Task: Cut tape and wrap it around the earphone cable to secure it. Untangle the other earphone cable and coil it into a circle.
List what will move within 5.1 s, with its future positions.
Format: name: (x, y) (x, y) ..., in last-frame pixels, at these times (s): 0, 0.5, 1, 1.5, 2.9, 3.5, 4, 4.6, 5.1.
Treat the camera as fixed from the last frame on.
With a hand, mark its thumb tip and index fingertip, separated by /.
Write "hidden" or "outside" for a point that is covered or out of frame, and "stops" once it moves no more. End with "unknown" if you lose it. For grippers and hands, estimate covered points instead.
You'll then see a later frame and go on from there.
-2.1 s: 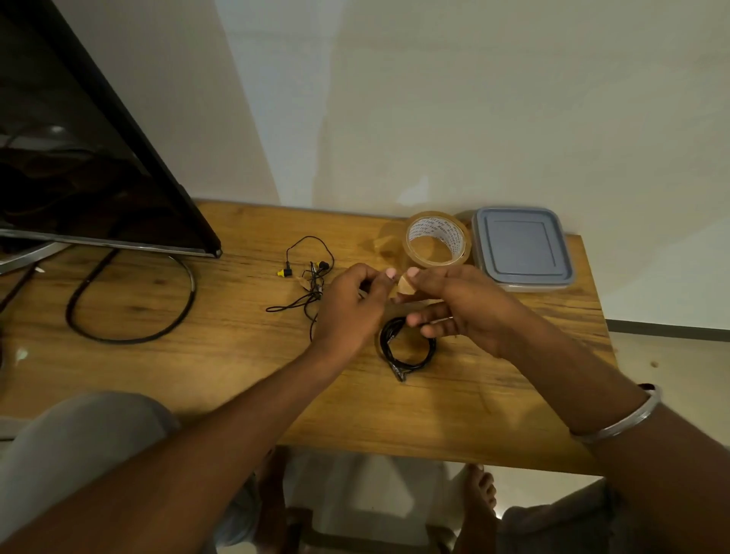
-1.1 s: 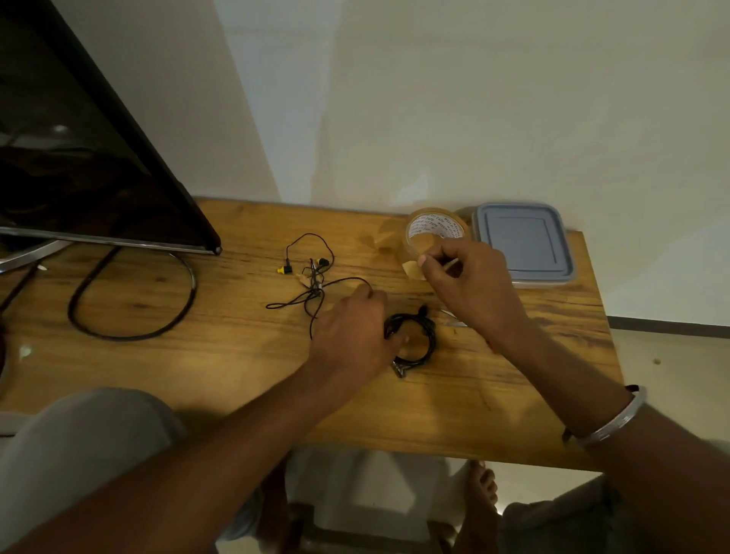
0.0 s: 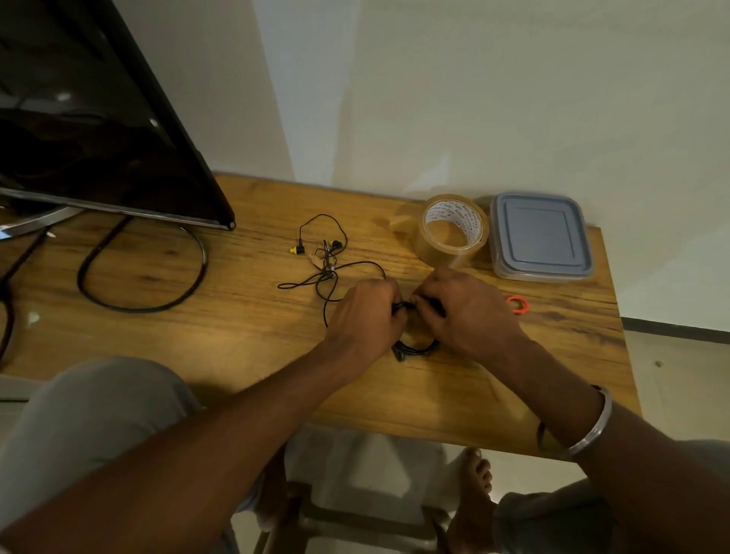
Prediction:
small piece of brown tape: hidden (409, 303) (406, 303) hidden (416, 309) (424, 313) (421, 306) stops
coiled black earphone cable: (415, 330) (414, 330) (414, 327) (410, 319) (426, 330) (431, 335) (434, 327) stops
black earphones with yellow tips: (325, 268) (325, 268) (325, 268) (325, 268) (325, 268) (357, 294) (366, 280) (371, 263) (375, 264)
left hand: (402, 305)/(398, 306) (401, 301)/(401, 301) (399, 299)/(402, 300) (404, 288)/(406, 286) (419, 304)/(413, 320) (388, 244)/(387, 256) (368, 271)/(366, 277) (370, 186)/(380, 192) (362, 156)/(380, 170)
right hand: (413, 297)/(416, 302) (409, 311)/(409, 302) (410, 305)/(410, 297) (423, 301)/(430, 300) (415, 307)/(415, 309) (428, 318)/(425, 299) (423, 279)/(416, 274) (384, 265)/(378, 242) (377, 291)/(379, 234)

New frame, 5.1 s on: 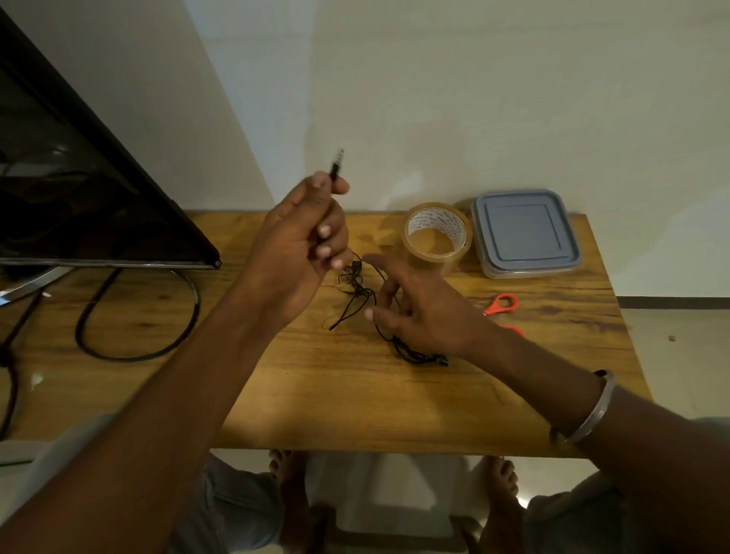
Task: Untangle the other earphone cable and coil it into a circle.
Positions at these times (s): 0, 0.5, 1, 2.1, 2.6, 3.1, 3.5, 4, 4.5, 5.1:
black earphones with yellow tips: (357, 286) (359, 289) (341, 274) (358, 273) (367, 265) (361, 272) (352, 254) (391, 258) (384, 217) (391, 225)
left hand: (329, 184)/(348, 196) (372, 249)/(373, 260) (332, 206)/(334, 215) (364, 232)/(368, 240) (370, 233)/(374, 238) (375, 240)/(379, 247) (351, 222)/(353, 226) (386, 247)/(391, 256) (345, 220)/(350, 230) (363, 229)/(368, 246)
right hand: (366, 310)/(361, 254) (376, 258)/(371, 244) (443, 221)/(435, 217) (397, 246)/(422, 194) (418, 235)/(415, 238) (388, 251)/(395, 219) (438, 222)/(429, 228) (386, 258)/(384, 244) (458, 208)/(447, 209) (441, 214)/(431, 218)

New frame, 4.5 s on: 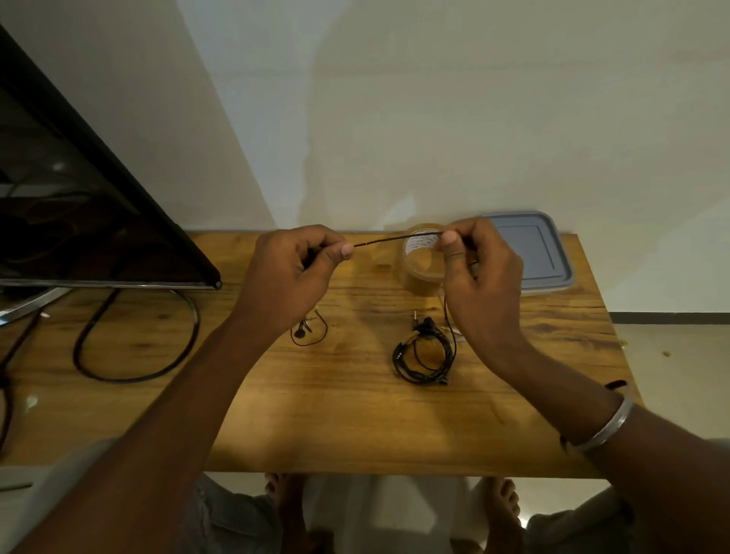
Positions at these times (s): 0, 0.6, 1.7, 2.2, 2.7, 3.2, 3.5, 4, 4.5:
black earphones with yellow tips: (382, 240) (390, 247) (384, 258) (380, 239) (377, 250) (366, 215) (366, 220) (372, 256) (378, 257)
left hand: (345, 243)/(350, 253) (362, 252)/(367, 268) (371, 275)/(373, 266) (338, 230)/(338, 245) (333, 250)/(341, 257) (300, 211)/(306, 216) (329, 244)/(340, 211) (362, 259)/(367, 247) (349, 242)/(359, 244)
right hand: (453, 231)/(443, 233) (438, 237)/(428, 241) (452, 231)/(438, 230) (464, 226)/(450, 224) (482, 217)/(467, 213) (463, 227)/(445, 228) (469, 222)/(450, 226) (419, 257)/(437, 199) (399, 267)/(395, 262)

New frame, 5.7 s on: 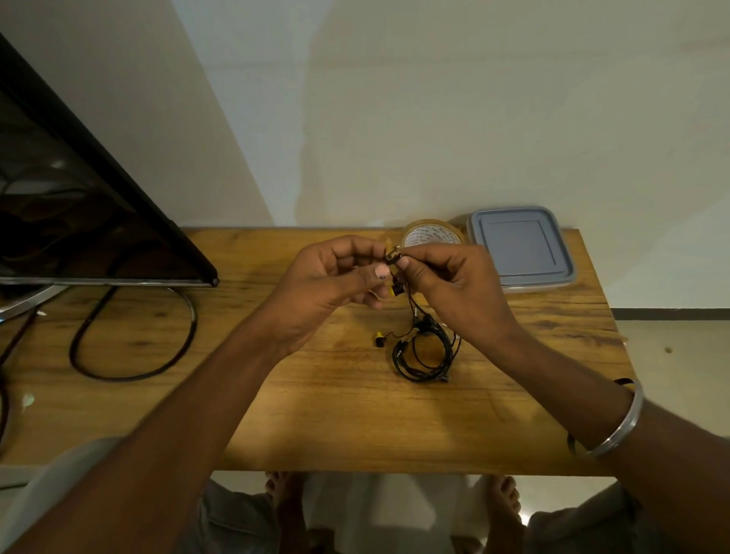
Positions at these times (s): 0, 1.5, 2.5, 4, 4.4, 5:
black earphones with yellow tips: (394, 268) (382, 251) (388, 259) (370, 267) (371, 279) (384, 273)
left hand: (385, 274)/(392, 256) (370, 251)/(365, 250) (375, 251)/(377, 239) (340, 251)/(345, 247) (351, 262)/(365, 265) (376, 247)/(374, 230)
right hand: (402, 259)/(391, 253) (406, 249)/(388, 271) (390, 269)/(387, 269) (396, 268)/(398, 272) (399, 261)/(401, 266) (411, 248)/(403, 237)

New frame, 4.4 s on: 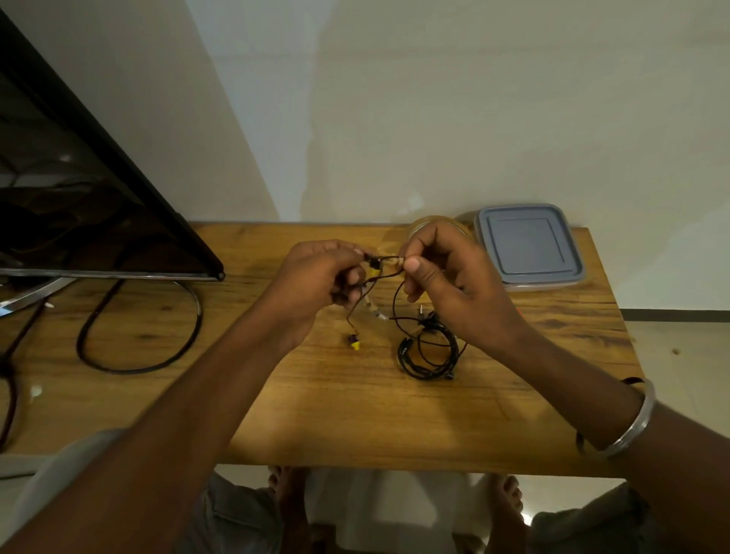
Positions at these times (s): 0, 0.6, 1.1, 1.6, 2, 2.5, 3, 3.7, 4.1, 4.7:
black earphones with yellow tips: (378, 275) (391, 269) (360, 276) (382, 269) (373, 255) (378, 209) (397, 180) (426, 217) (352, 249) (356, 236)
left hand: (358, 257)/(372, 261) (383, 243)/(382, 225) (344, 217)/(352, 222) (378, 235)/(385, 230) (325, 237)/(328, 193) (306, 216)/(313, 220) (286, 210)/(290, 218) (460, 327)/(451, 288) (311, 191)/(330, 192) (253, 217)/(261, 213)
right hand: (406, 257)/(408, 262) (419, 244)/(411, 232) (383, 282)/(379, 254) (401, 256)/(401, 257) (433, 232)/(433, 229) (475, 203)/(457, 179) (547, 160)/(539, 129) (486, 205)/(446, 158) (382, 295)/(373, 257) (462, 192)/(443, 187)

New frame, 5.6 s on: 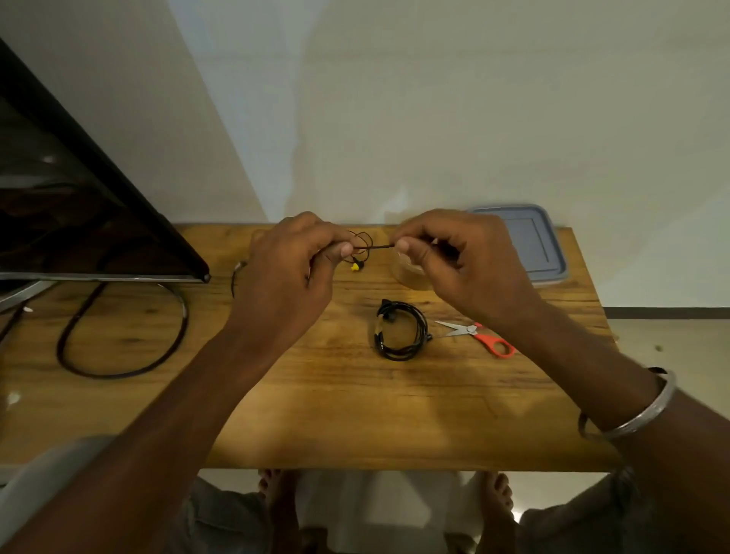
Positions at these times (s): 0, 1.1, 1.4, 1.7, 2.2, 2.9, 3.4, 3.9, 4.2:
black earphones with yellow tips: (370, 248) (368, 240) (366, 246) (369, 234) (376, 250) (374, 256) (395, 223) (404, 217) (366, 215)
left hand: (344, 238)/(356, 239) (350, 238)/(355, 246) (350, 235)/(353, 243) (343, 235)/(347, 245) (361, 252)/(361, 262) (366, 251)/(369, 256) (344, 242)/(352, 255) (311, 233)/(321, 256) (301, 226)/(311, 239)
right hand: (401, 235)/(393, 236) (412, 225)/(414, 230) (396, 245)/(417, 202) (431, 222)/(421, 227) (398, 251)/(391, 247) (381, 265)/(374, 247) (491, 193)/(479, 192) (544, 182)/(531, 179) (542, 195)/(543, 170)

